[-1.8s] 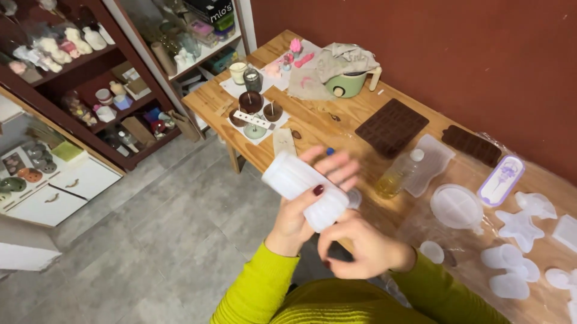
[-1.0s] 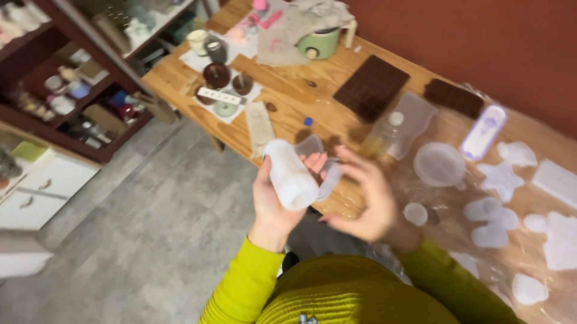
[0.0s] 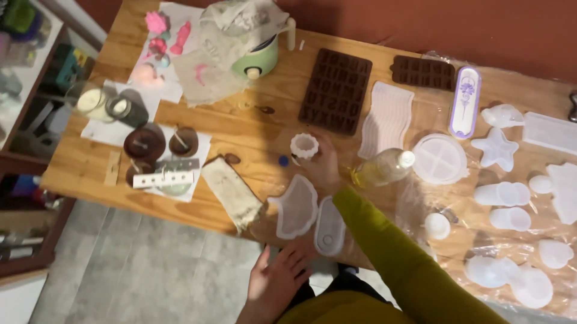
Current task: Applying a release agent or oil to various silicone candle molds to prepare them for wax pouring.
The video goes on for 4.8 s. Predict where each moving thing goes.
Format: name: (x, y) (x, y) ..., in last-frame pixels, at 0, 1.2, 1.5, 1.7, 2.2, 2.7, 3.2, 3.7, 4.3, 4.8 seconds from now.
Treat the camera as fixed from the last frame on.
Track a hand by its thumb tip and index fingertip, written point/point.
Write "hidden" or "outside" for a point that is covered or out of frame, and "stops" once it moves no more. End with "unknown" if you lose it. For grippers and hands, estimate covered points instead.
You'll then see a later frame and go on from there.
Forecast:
wavy ribbed silicone tray mold: (386, 121) (386, 121) (386, 121) (394, 126) (528, 75) (393, 287) (325, 320) outside outside outside
clear plastic bottle of yellow oil: (380, 169) (380, 169) (380, 169) (380, 169) (380, 169) (380, 169) (385, 175) (428, 233) (462, 260) (504, 269)
left hand: (268, 245)/(303, 241) (346, 251)/(345, 259) (346, 276)/(353, 269) (332, 272)/(343, 282) (319, 272)/(339, 269) (345, 316)/(373, 273) outside/(311, 316) outside outside/(326, 323) outside/(321, 318)
right hand: (294, 155)/(306, 132) (446, 194)/(444, 185) (400, 118)/(410, 117) (401, 105)/(406, 107) (550, 73)/(567, 67) (436, 258)/(450, 256) (375, 199)/(399, 155) (427, 275)/(439, 211) outside/(363, 303) outside/(392, 297)

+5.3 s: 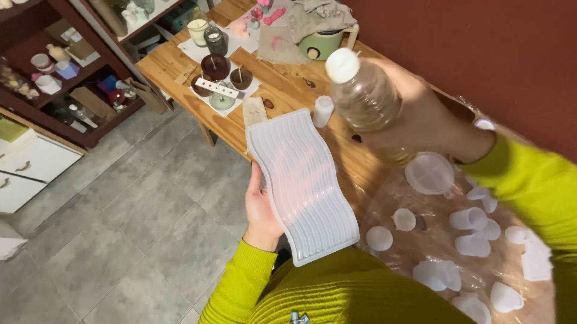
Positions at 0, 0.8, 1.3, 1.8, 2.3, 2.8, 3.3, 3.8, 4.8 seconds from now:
wavy ribbed silicone tray mold: (302, 185) (299, 169) (278, 149) (282, 121) (300, 143) (289, 144) (283, 143) (292, 148) (291, 169)
clear plastic bottle of yellow oil: (370, 102) (409, 115) stops
left hand: (253, 163)/(293, 150) (265, 150)/(291, 140) (248, 141)/(283, 125) (216, 144)/(247, 108) (303, 172)/(300, 140) (264, 144)/(297, 132) (250, 142)/(282, 124) (284, 171)/(309, 156) (269, 169)/(297, 149)
right hand: (360, 142)/(350, 67) (433, 99)/(423, 97) (315, 223)/(306, 168) (311, 241)/(297, 191) (317, 228)/(305, 194) (307, 210)/(300, 159) (315, 228)/(305, 190) (304, 185)/(301, 140) (305, 221)/(311, 166)

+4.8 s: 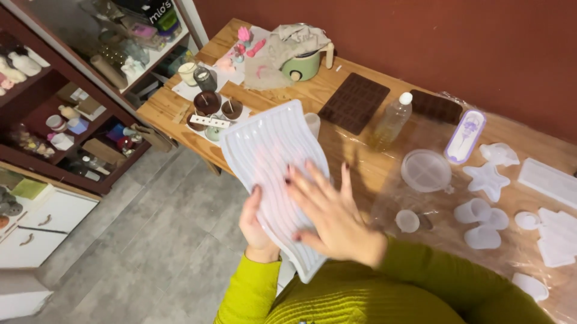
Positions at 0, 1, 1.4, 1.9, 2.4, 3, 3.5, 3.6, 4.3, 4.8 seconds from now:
wavy ribbed silicone tray mold: (279, 184) (279, 180) (272, 166) (268, 162) (279, 180) (258, 165) (299, 142) (295, 149) (303, 164) (298, 160)
left hand: (255, 188)/(280, 166) (246, 175)/(274, 154) (242, 175)/(266, 150) (232, 166)/(258, 144) (235, 165)/(264, 142) (218, 170)/(241, 144) (247, 225)/(271, 165) (265, 191)/(247, 148) (228, 180)/(271, 143) (221, 176)/(264, 139)
right hand: (293, 232)/(290, 179) (306, 226)/(290, 184) (253, 216)/(252, 152) (285, 252)/(277, 195) (297, 200)/(302, 142) (291, 260)/(282, 204) (283, 225)/(293, 170) (287, 231)/(284, 176) (289, 253)/(282, 188) (313, 225)/(310, 171)

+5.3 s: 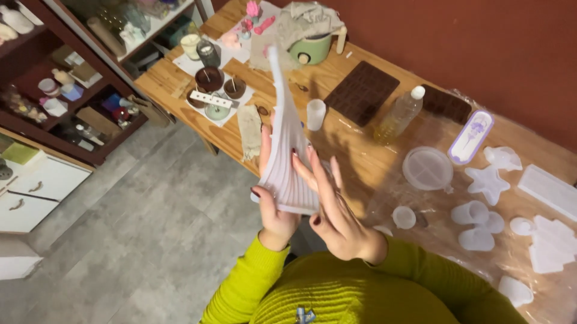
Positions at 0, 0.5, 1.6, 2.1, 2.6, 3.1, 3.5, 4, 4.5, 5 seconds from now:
wavy ribbed silicone tray mold: (286, 144) (274, 141) (314, 143) (320, 154) (312, 210) (318, 214) (287, 174) (279, 187) (289, 178) (287, 189)
left hand: (253, 187)/(265, 127) (250, 183)/(249, 126) (245, 168)/(283, 126) (241, 167)/(278, 128) (279, 185)/(309, 158) (257, 195)/(310, 154) (270, 198)/(291, 161) (241, 173)/(284, 125) (265, 178)/(286, 146) (251, 169)/(286, 136)
right hand: (314, 217)/(316, 155) (307, 239)/(311, 171) (284, 249)/(276, 185) (299, 265)/(290, 194) (342, 242)/(311, 174) (363, 240)/(332, 170) (326, 226)/(340, 145) (320, 230)/(333, 158) (338, 226)/(341, 162) (318, 228)/(325, 165)

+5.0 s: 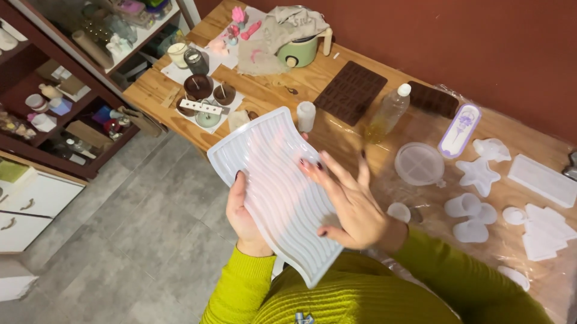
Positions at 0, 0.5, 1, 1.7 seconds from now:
wavy ribbed silicone tray mold: (279, 193) (282, 185) (290, 191) (280, 174)
left hand: (241, 174)/(275, 140) (253, 174)/(275, 143) (253, 172)/(278, 144) (247, 164)/(277, 142)
right hand: (312, 230)/(315, 167) (291, 205)/(290, 138) (292, 208)/(290, 147) (342, 254)/(331, 207)

